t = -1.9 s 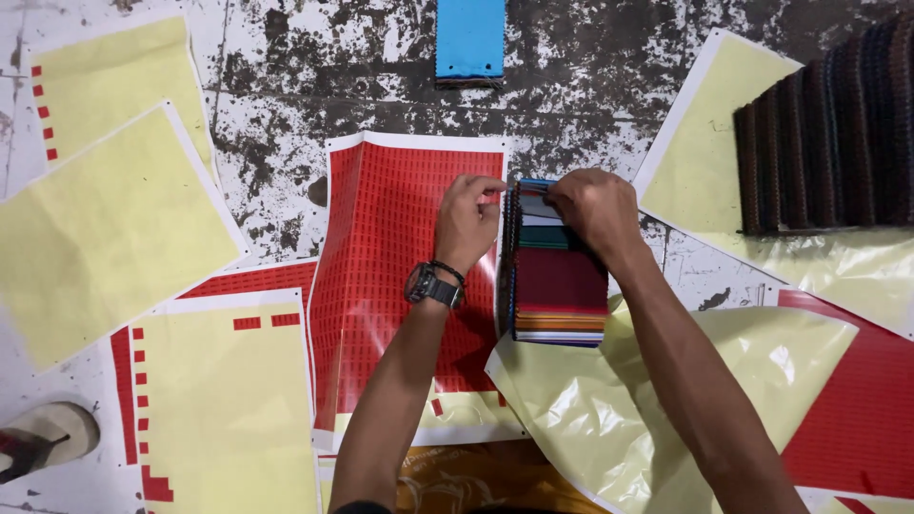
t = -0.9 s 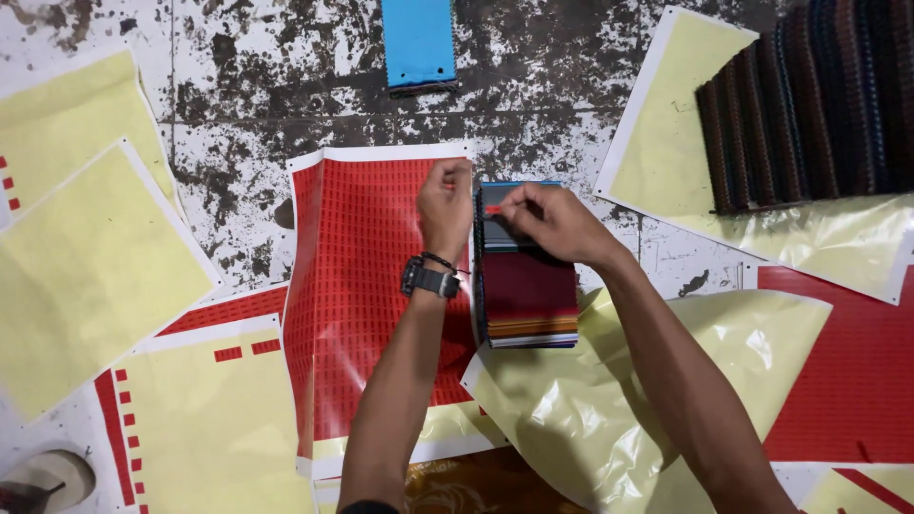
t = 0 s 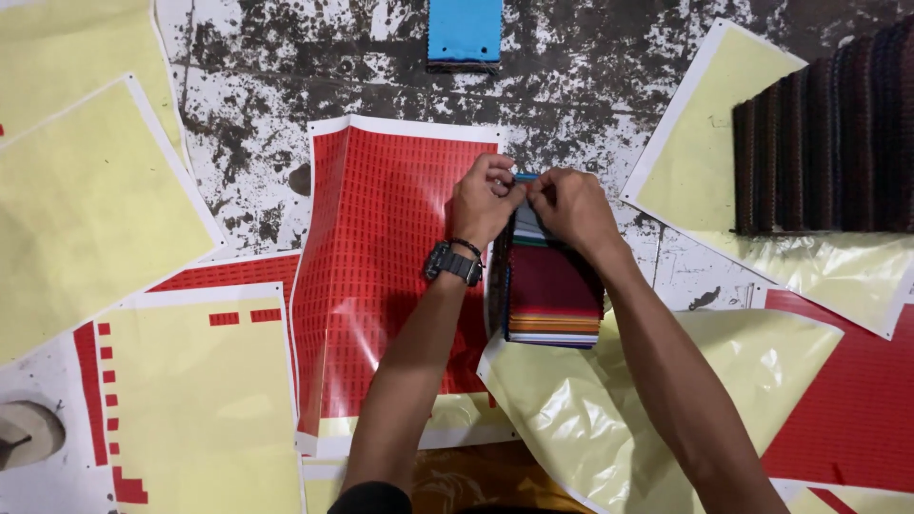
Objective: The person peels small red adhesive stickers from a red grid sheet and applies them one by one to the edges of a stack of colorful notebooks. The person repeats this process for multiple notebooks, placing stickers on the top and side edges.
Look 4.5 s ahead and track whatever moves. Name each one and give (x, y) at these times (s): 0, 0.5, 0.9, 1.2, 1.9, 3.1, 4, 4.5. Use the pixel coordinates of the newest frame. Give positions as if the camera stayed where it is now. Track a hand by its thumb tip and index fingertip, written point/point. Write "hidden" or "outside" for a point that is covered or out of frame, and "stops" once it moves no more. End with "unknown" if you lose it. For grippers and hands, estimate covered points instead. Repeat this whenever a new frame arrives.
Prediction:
left hand: (520, 191)/(511, 166) (492, 184)/(489, 166) (524, 195)/(530, 167) (528, 197)/(530, 189) (550, 158)/(572, 146) (526, 197)/(512, 169) (524, 188)/(528, 181) (518, 184)/(525, 186)
right hand: (532, 201)/(534, 195) (557, 184)/(555, 189) (559, 194)/(558, 190) (550, 196)/(547, 186) (536, 215)/(527, 210) (544, 199)/(546, 178) (554, 193)/(554, 183) (547, 196)/(539, 193)

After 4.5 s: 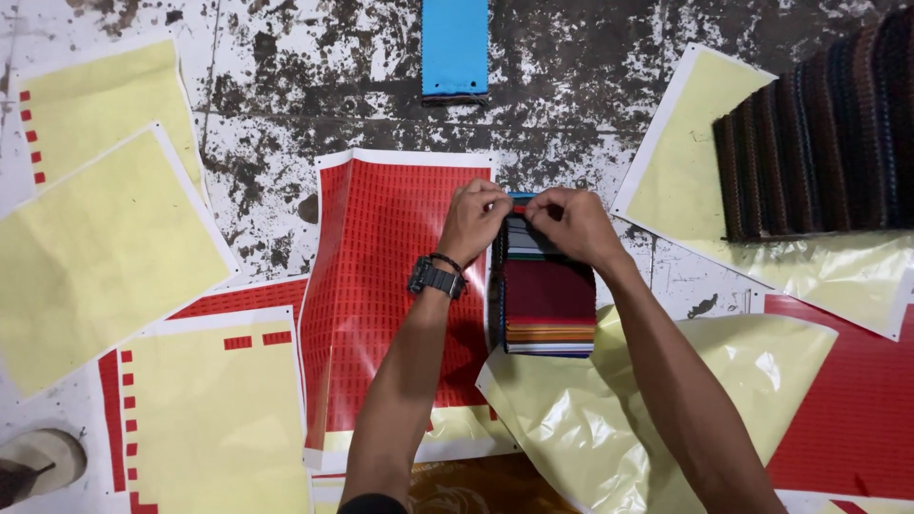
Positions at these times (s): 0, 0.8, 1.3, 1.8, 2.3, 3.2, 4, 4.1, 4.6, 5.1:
small red sticker: hidden hidden hidden (462, 246) (483, 232) (524, 206) stops
left hand: (507, 204)/(514, 206) (512, 210)/(514, 203) (505, 199)/(512, 197) (464, 173)/(497, 166) (516, 128)/(555, 134) (521, 208)/(524, 198) (520, 206)/(521, 208) (520, 207)/(521, 208) (522, 207)/(524, 210) (529, 207)/(526, 212)
right hand: (534, 214)/(526, 212) (535, 215)/(533, 196) (548, 242)/(549, 236) (523, 220)/(517, 203) (529, 219)/(520, 214) (528, 211)/(525, 198) (534, 207)/(528, 202) (531, 210)/(529, 203) (532, 212)/(531, 206) (538, 210)/(537, 222)

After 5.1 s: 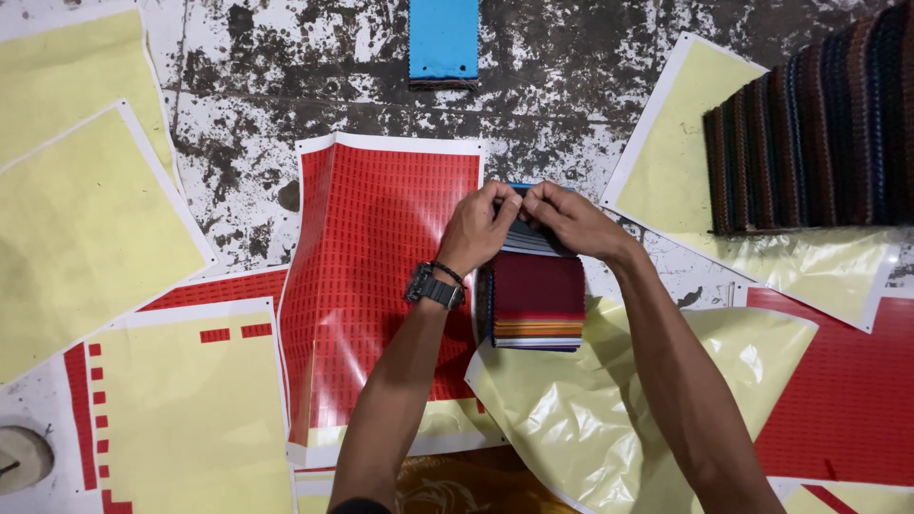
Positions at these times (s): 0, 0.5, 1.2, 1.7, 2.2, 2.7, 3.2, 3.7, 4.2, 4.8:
left hand: (519, 199)/(516, 204) (508, 195)/(510, 199) (514, 198)/(511, 204) (518, 196)/(513, 202) (511, 187)/(510, 193) (511, 191)/(509, 197) (503, 195)/(501, 198) (478, 208)/(489, 200) (494, 208)/(501, 207) (480, 211)/(496, 189)
right hand: (528, 202)/(527, 215) (524, 208)/(515, 196) (526, 204)/(521, 202) (527, 207)/(524, 204) (533, 197)/(525, 197) (520, 201)/(520, 198) (520, 201)/(519, 203) (517, 199)/(518, 201) (518, 209)/(516, 201) (538, 195)/(538, 202)

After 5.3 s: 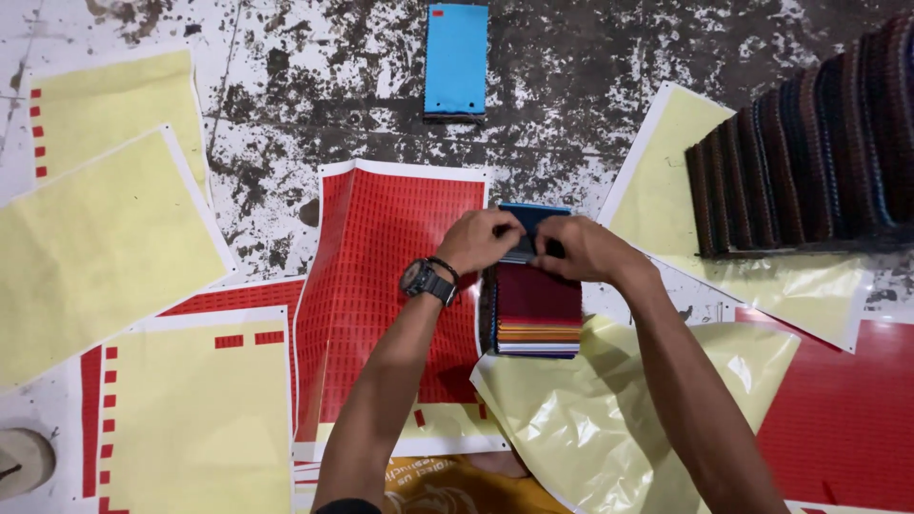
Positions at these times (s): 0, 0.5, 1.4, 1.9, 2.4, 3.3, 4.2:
multicolored fabric swatch book: (537, 280) (536, 280) (528, 284) (530, 283) (525, 286) (481, 312) (481, 312)
creased red grid sticker sheet: (398, 310) (398, 310) (398, 310) (398, 310) (398, 310) (395, 305) (372, 321)
left hand: (518, 235)/(523, 229) (514, 256)/(520, 240) (507, 256)/(514, 261) (510, 256)/(511, 263) (413, 271)/(430, 247) (354, 439)/(374, 446) (342, 455)/(356, 487)
right hand: (542, 262)/(543, 255) (534, 268)/(533, 262) (519, 268)/(532, 271) (522, 264)/(532, 273) (532, 257)/(532, 245) (354, 428)/(354, 408) (349, 452)/(352, 432)

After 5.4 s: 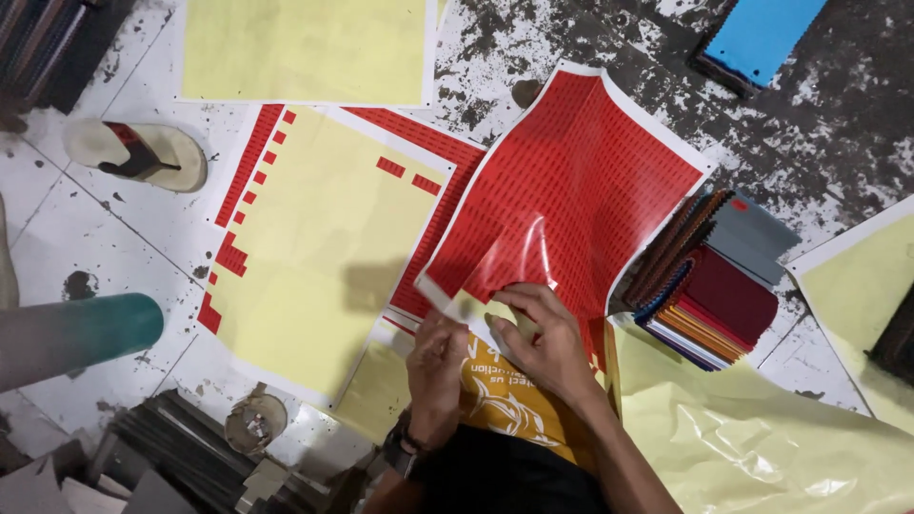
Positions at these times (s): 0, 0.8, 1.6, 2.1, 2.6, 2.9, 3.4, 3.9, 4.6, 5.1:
small red sticker: hidden hidden hidden hidden hidden hidden hidden (374, 295) (384, 270) (403, 257)
left hand: (467, 329)/(469, 344) (469, 316)/(472, 316) (425, 329)/(421, 301) (466, 334)/(418, 286) (472, 311)/(448, 283) (471, 307)/(434, 271) (487, 342)/(433, 303) (450, 325)/(378, 302) (464, 314)/(395, 282) (463, 314)/(416, 272)
right hand: (496, 324)/(495, 296) (485, 318)/(485, 303) (515, 299)/(512, 292) (502, 322)/(496, 311) (487, 309)/(496, 288) (491, 303)/(491, 295) (486, 328)/(489, 312) (476, 309)/(493, 270) (485, 305)/(486, 283) (492, 290)/(489, 288)

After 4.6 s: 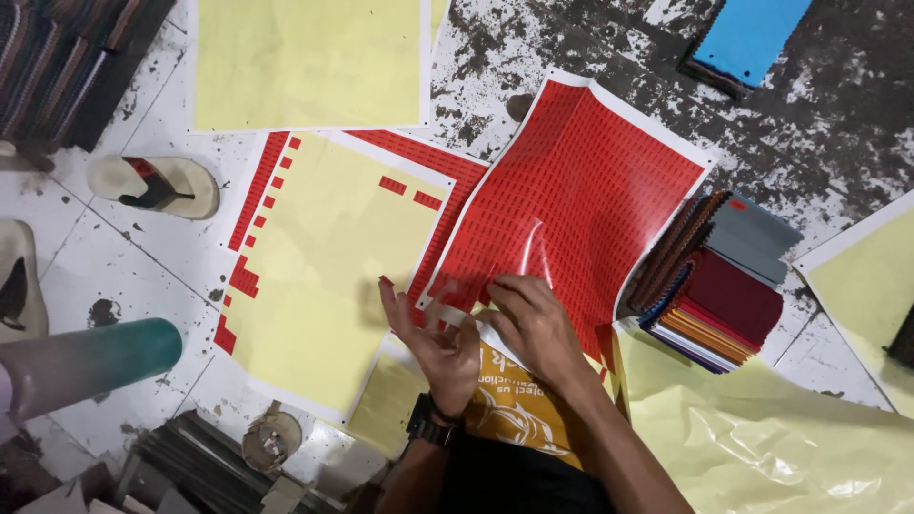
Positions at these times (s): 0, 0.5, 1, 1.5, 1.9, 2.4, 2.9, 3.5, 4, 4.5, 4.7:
small red sticker: (386, 283) (403, 270) (372, 269) (415, 288) (403, 284) hidden hidden (367, 262) (709, 257) (777, 271) hidden
small red sticker: hidden hidden (391, 285) (417, 291) (436, 295) hidden hidden hidden hidden hidden hidden
left hand: (467, 322)/(397, 294) (465, 323)/(417, 283) (385, 347)/(352, 292) (436, 349)/(396, 305) (436, 354)/(388, 306) (468, 318)/(398, 281) (465, 316)/(407, 273) (413, 293)/(353, 276) (664, 277)/(706, 285) (751, 283)/(769, 304) (784, 271)/(789, 272)
right hand: (487, 313)/(487, 291) (493, 298)/(491, 296) (468, 382)/(461, 384) (508, 327)/(503, 329) (516, 307)/(511, 306) (472, 310)/(483, 274) (472, 314)/(479, 292) (500, 285)/(500, 283) (699, 319)/(711, 307) (771, 320)/(771, 310) (798, 309)/(801, 301)

